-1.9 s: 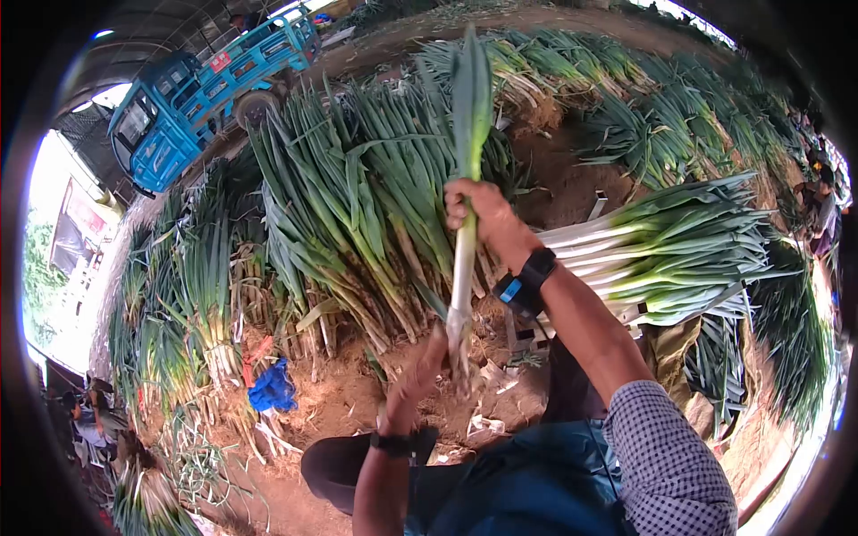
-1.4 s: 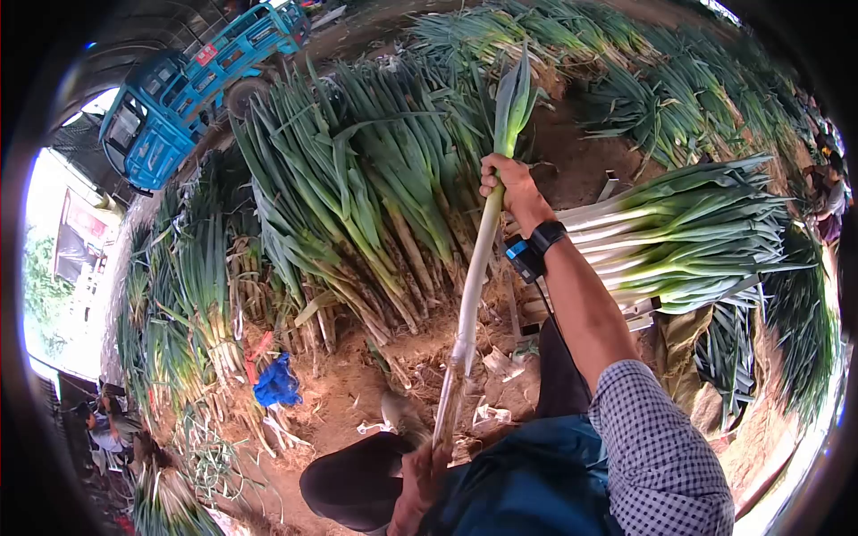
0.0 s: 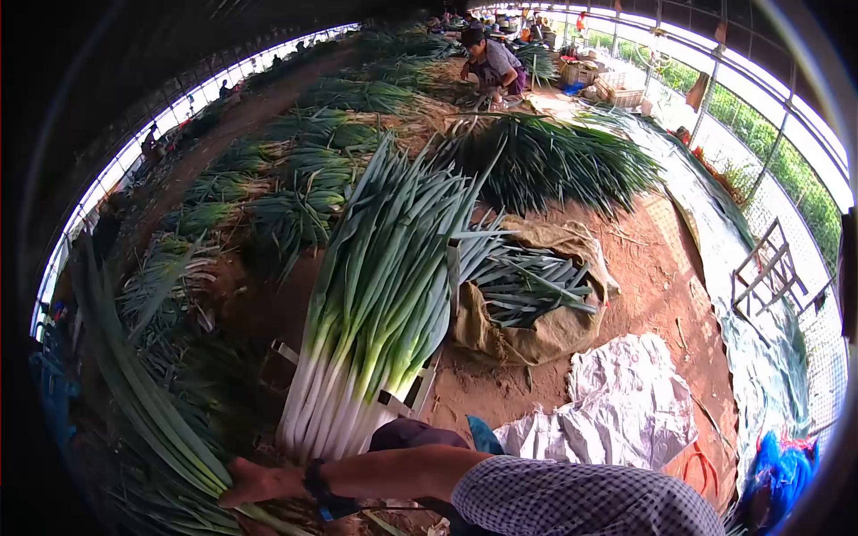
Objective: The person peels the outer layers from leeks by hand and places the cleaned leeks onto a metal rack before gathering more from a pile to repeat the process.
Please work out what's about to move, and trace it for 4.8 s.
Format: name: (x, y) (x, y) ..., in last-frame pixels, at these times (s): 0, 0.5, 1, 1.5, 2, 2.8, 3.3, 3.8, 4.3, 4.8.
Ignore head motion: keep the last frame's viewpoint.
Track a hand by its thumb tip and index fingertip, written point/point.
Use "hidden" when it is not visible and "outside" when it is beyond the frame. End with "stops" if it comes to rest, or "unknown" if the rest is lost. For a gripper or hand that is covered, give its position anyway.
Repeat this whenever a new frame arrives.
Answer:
long white-stemmed leek: (235, 498) (242, 495) (219, 494) (231, 521) (238, 509) (200, 469) (214, 445) (203, 473) stops
long blue-green leek leaf: hidden hidden hidden hidden outside outside (259, 534) outside outside outside
left hand: (242, 498)/(229, 497) (251, 518)/(247, 510) outside outside/(260, 534) (290, 534)/outside outside outside outside outside outside
right hand: (231, 503)/(216, 478) (228, 509)/(218, 500) (202, 494)/(194, 493) (210, 525)/(203, 512) (211, 507)/(210, 489) (172, 459)/(172, 451) (199, 447)/(211, 446) (202, 481)/(188, 479) (206, 484)/(198, 482) (211, 502)/(202, 499)

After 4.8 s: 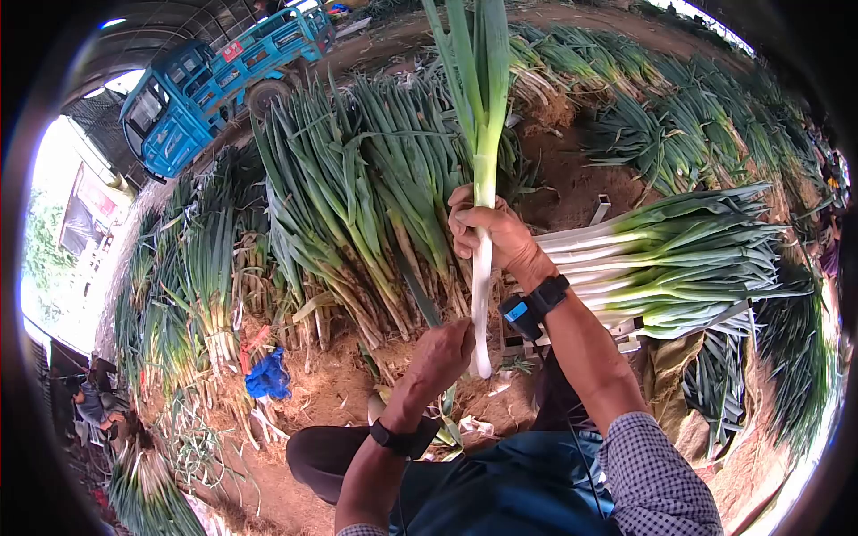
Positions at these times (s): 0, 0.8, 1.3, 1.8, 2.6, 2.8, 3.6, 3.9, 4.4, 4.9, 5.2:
long white-stemmed leek: (484, 194) (508, 203) (513, 202) (546, 203) (588, 183) (619, 189) (645, 304) (656, 290) (637, 305) (630, 308) (644, 311)
left hand: (474, 330)/(467, 335) (419, 375)/(420, 384) (459, 343)/(457, 326) (439, 371)/(437, 380) (413, 325)/(429, 352) (425, 306)/(439, 327) (552, 302)/(542, 294) (536, 324)/(541, 312) (520, 312)/(524, 310) (539, 328)/(546, 319) (547, 334)/(550, 327)
right hand: (465, 215)/(455, 203) (494, 179)/(488, 173) (501, 178)/(488, 168) (547, 160)/(546, 165) (624, 142)/(609, 141) (645, 150)/(634, 149) (734, 284)/(736, 278) (681, 294)/(684, 279) (657, 318)/(660, 308) (645, 325)/(646, 315) (674, 321)/(675, 309)

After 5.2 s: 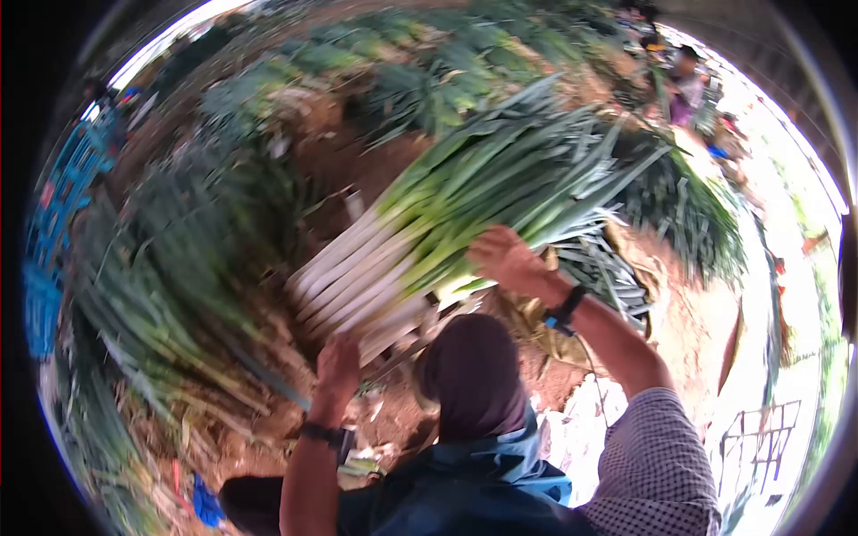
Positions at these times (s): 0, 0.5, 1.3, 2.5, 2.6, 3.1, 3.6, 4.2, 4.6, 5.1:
long white-stemmed leek: (442, 279) (458, 281) (462, 282) (420, 278) (424, 281) (415, 288) (418, 290) (424, 290) (432, 282) (427, 287)
left hand: (357, 353)/(359, 344) (358, 351)/(354, 342) (359, 352)/(356, 345) (359, 361)/(355, 345) (381, 384)/(378, 366) (341, 365)/(337, 359) (350, 357)/(342, 349) (354, 341)/(355, 338) (349, 346)/(352, 348) (351, 346)/(349, 343)
right hand: (482, 270)/(475, 259) (554, 212)/(547, 234) (550, 236)/(534, 237) (465, 255)/(468, 251) (466, 261)/(466, 253) (477, 274)/(471, 263) (475, 274)/(471, 267) (476, 267)/(471, 277) (479, 276)/(478, 248) (474, 275)/(471, 264)

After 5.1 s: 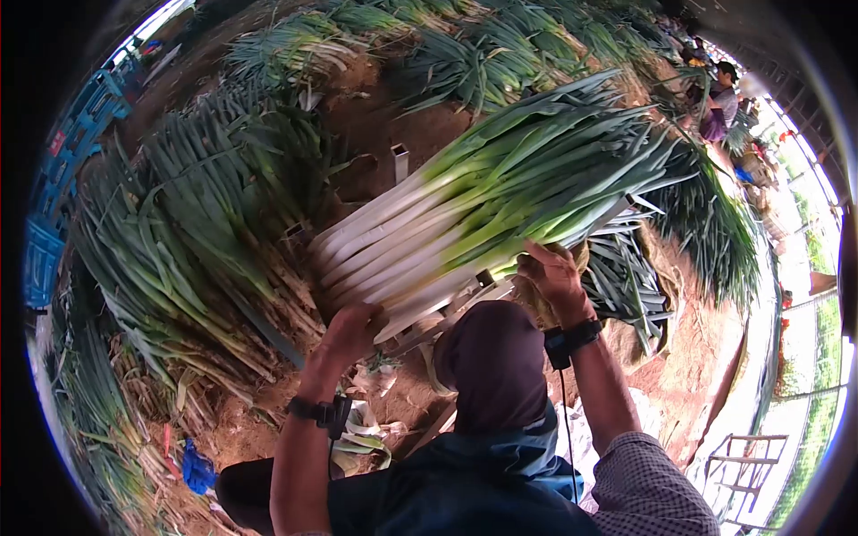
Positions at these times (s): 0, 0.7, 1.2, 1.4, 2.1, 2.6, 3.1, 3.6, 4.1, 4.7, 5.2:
long blue-green leek leaf: (275, 338) (275, 338) (275, 338) (275, 338) (275, 338) (275, 338) (275, 338) (284, 342) (310, 383) (331, 400) (331, 400)
left hand: (384, 320)/(381, 316) (372, 329)/(375, 325) (378, 326)/(373, 320) (372, 325)/(369, 322) (414, 318)/(407, 299) (300, 346)/(278, 321) (262, 401)/(268, 406) (323, 373)/(322, 378) (321, 398)/(322, 400) (274, 323)/(263, 328) (287, 298)/(276, 307)
right hand: (526, 258)/(524, 247) (533, 256)/(540, 249) (519, 263)/(522, 250) (520, 263)/(523, 251) (516, 264)/(519, 254) (510, 241)/(508, 223) (157, 229)/(161, 223) (235, 262)/(240, 265) (225, 253)/(230, 255) (252, 250)/(253, 244) (265, 256)/(262, 244)

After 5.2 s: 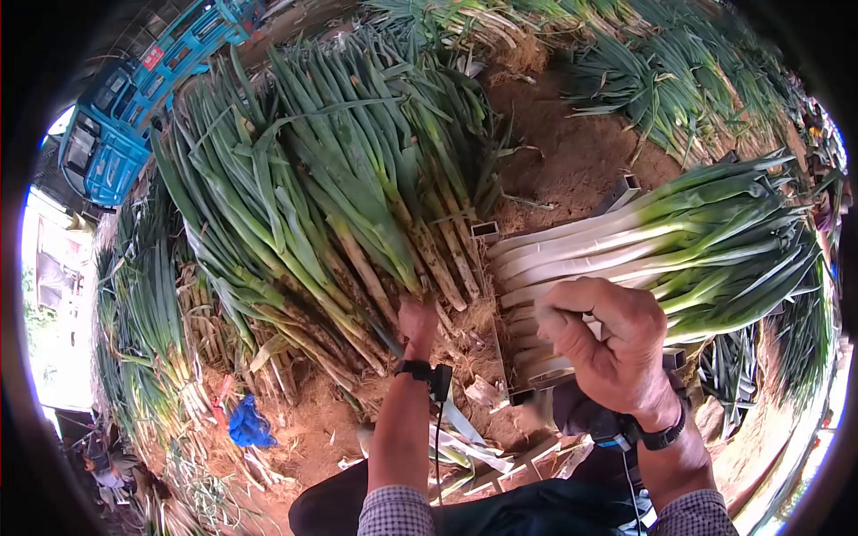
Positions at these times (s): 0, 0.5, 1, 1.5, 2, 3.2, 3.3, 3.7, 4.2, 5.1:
leafy leek with dirty sheath: (402, 268) (344, 328) (334, 396) (314, 401) (302, 461) (388, 411) (413, 384) (383, 400) (378, 410) (370, 418)
left hand: (430, 292)/(411, 296) (367, 345)/(375, 347) (342, 413)/(354, 395) (311, 410)/(321, 387) (340, 452)/(364, 437) (372, 396)/(383, 387) (385, 384)/(389, 379) (401, 408)/(380, 375) (413, 406)/(396, 367) (390, 427)/(395, 410)
right hand: (543, 317)/(548, 301) (481, 335)/(486, 333) (366, 392)/(385, 389) (354, 388)/(352, 392) (375, 352)/(382, 362) (345, 386)/(360, 359) (364, 351)/(371, 340) (350, 348)/(358, 340) (382, 387)/(365, 349) (353, 362)/(358, 369)

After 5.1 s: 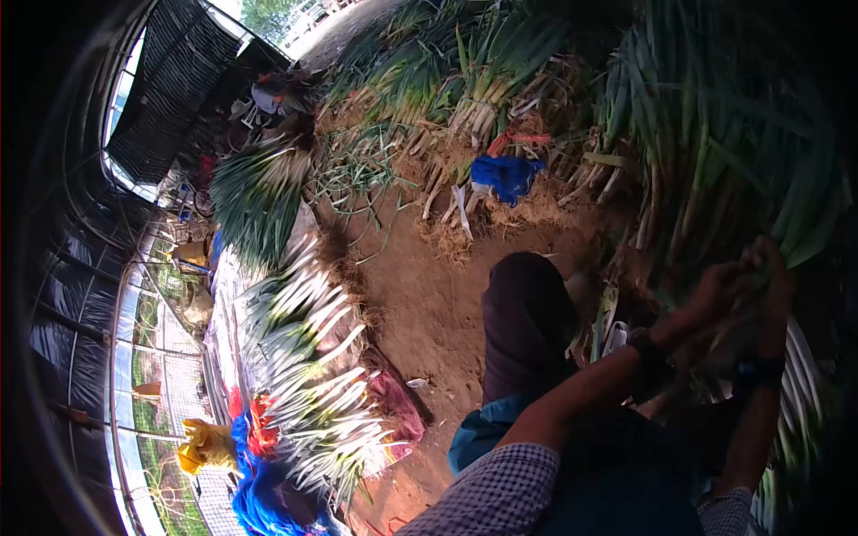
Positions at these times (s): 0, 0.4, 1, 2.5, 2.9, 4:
leafy leek with dirty sheath: (767, 265) (765, 270) (753, 216) (783, 232) (791, 269) (831, 279)
left hand: (747, 284)/(747, 282) (726, 278)/(724, 275) (706, 269)/(715, 292) (726, 280)/(729, 308) (717, 295)/(708, 310) (692, 262)/(690, 229)
right hand: (766, 239)/(760, 244) (772, 236)/(770, 239) (755, 253)/(739, 242) (760, 264)/(756, 260) (806, 250)/(802, 241) (843, 259)/(840, 261)

